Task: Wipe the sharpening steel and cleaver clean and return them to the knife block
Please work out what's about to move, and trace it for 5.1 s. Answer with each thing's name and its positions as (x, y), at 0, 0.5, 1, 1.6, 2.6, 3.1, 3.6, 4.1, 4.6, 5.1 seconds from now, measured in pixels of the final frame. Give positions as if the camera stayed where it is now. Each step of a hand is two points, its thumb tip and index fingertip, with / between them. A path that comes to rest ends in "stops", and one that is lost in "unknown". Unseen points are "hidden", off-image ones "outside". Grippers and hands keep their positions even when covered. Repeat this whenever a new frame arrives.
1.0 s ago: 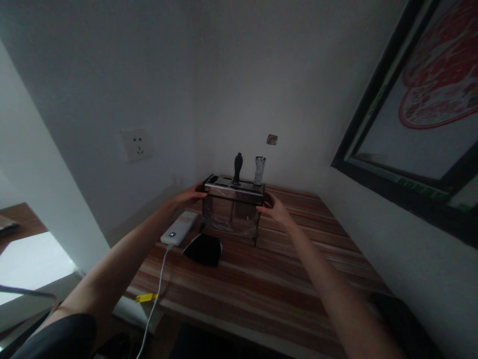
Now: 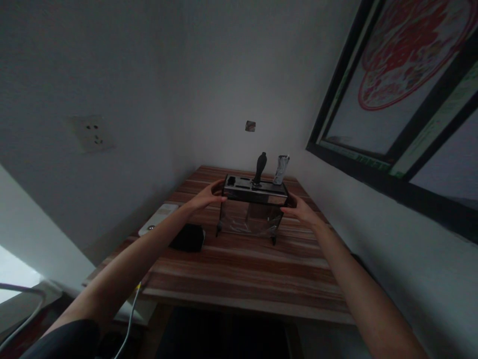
black and white cloth: (189, 238) (189, 238) (189, 238) (189, 238) (188, 240) (214, 256) (248, 259) stops
left hand: (226, 200)/(229, 179) (228, 202)/(230, 180) (226, 202)/(229, 181) (210, 201)/(213, 196) (181, 236)/(188, 228) (204, 248)/(212, 242) (240, 250)/(247, 241) stops
right hand: (280, 210)/(278, 191) (281, 212)/(279, 193) (282, 213)/(279, 192) (300, 222)/(299, 214) (200, 242)/(203, 235) (229, 256)/(228, 250) (258, 258)/(260, 248) (258, 260)/(258, 245) (261, 250)/(257, 249) (267, 170)/(253, 167)

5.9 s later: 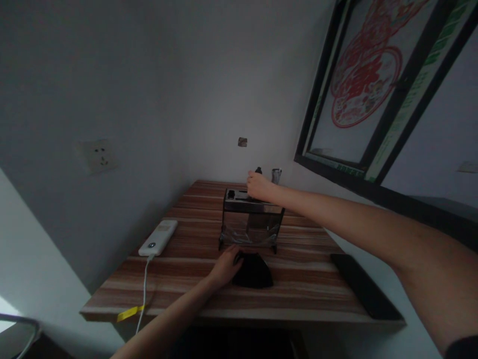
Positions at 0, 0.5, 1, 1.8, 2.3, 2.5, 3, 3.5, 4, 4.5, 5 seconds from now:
black-handled sharpening steel: (255, 198) (254, 199) (254, 195) (259, 174) (262, 166) (265, 158) (293, 163) (270, 272) (265, 260) (241, 261) (245, 260)
left hand: (240, 260)/(246, 254) (240, 261)/(246, 254) (240, 261)/(246, 254) (240, 262)/(246, 254) (241, 261)/(246, 254) (240, 261)/(246, 254) (241, 264)/(247, 254) (244, 268)/(241, 255) (247, 266)/(248, 261) (236, 268)/(241, 263) (232, 263)/(243, 265)
right hand: (252, 192)/(254, 194) (253, 189)/(255, 192) (247, 189)/(246, 187) (258, 155)/(266, 158) (266, 141)/(273, 143) (266, 131)/(283, 135) (321, 145)/(323, 146) (295, 292)/(292, 288) (273, 300)/(272, 307) (253, 301)/(252, 303) (250, 297)/(250, 298)

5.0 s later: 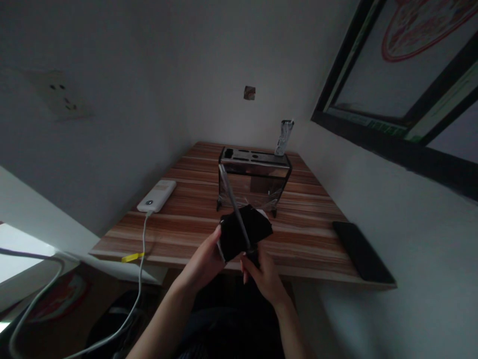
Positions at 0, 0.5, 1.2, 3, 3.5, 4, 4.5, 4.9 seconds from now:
black-handled sharpening steel: (240, 221) (238, 218) (239, 213) (243, 212) (241, 211) stops
left hand: (223, 225)/(237, 227) (236, 248)/(236, 228) (255, 241)/(251, 225) (257, 241)/(247, 214) (256, 237)/(250, 222) (254, 234)/(247, 221) stops

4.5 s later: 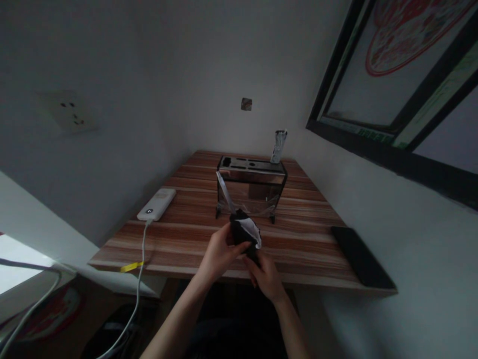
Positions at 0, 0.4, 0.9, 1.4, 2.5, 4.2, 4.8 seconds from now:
black and white cloth: (245, 230) (243, 230) (235, 217) (235, 217) (243, 224) (224, 174) (224, 175)
left hand: (251, 244)/(245, 230) (250, 241)/(245, 230) (244, 226)/(238, 216) (244, 229)/(238, 217) (250, 232)/(244, 222) (226, 177)/(227, 173) (227, 175)/(228, 177)
right hand: (243, 257)/(243, 261) (243, 257)/(242, 256) stops

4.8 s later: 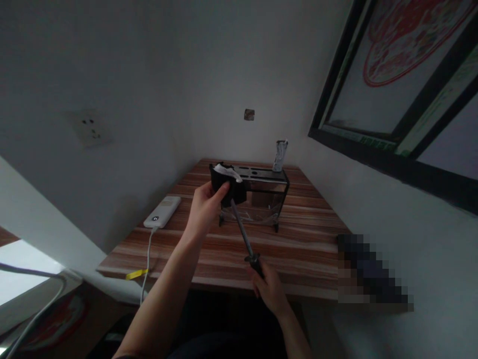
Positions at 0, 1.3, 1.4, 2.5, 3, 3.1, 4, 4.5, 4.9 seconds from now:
black and white cloth: (228, 184) (251, 230) (251, 231) (254, 235) (253, 233) (252, 232) (236, 196) (227, 178) (227, 177)
left hand: (231, 184)/(231, 186) (254, 236)/(252, 230) (254, 239)/(252, 230) (257, 244)/(254, 231) (255, 241)/(253, 233) (255, 238)/(253, 231) (239, 197)/(236, 193) (231, 178)/(229, 177) (231, 177)/(230, 178)
right hand: (248, 267)/(243, 263) (247, 254)/(248, 265) (248, 253)/(248, 265) (252, 257)/(250, 254) stops

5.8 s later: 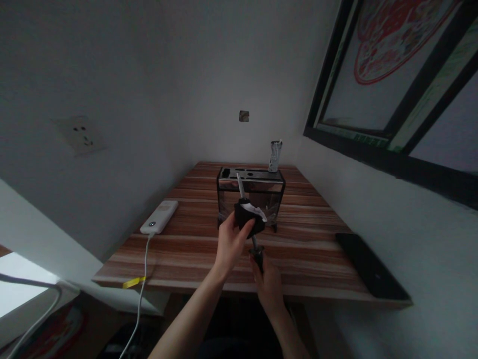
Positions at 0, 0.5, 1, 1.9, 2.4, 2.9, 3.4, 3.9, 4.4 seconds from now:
black and white cloth: (250, 217) (254, 233) (255, 240) (249, 230) (234, 202) (217, 181) (222, 179) (236, 195) (244, 211)
black-handled sharpening steel: (250, 224) (248, 221) (246, 223) (245, 225) (244, 229) (238, 226) (242, 224) (247, 226) (249, 228)
left hand: (254, 220)/(250, 214) (257, 236)/(253, 228) (258, 245)/(252, 228) (252, 233)/(247, 224) (237, 204)/(232, 196) (220, 181)/(220, 178) (227, 179)/(226, 176) (241, 196)/(238, 192) (249, 215)/(245, 208)

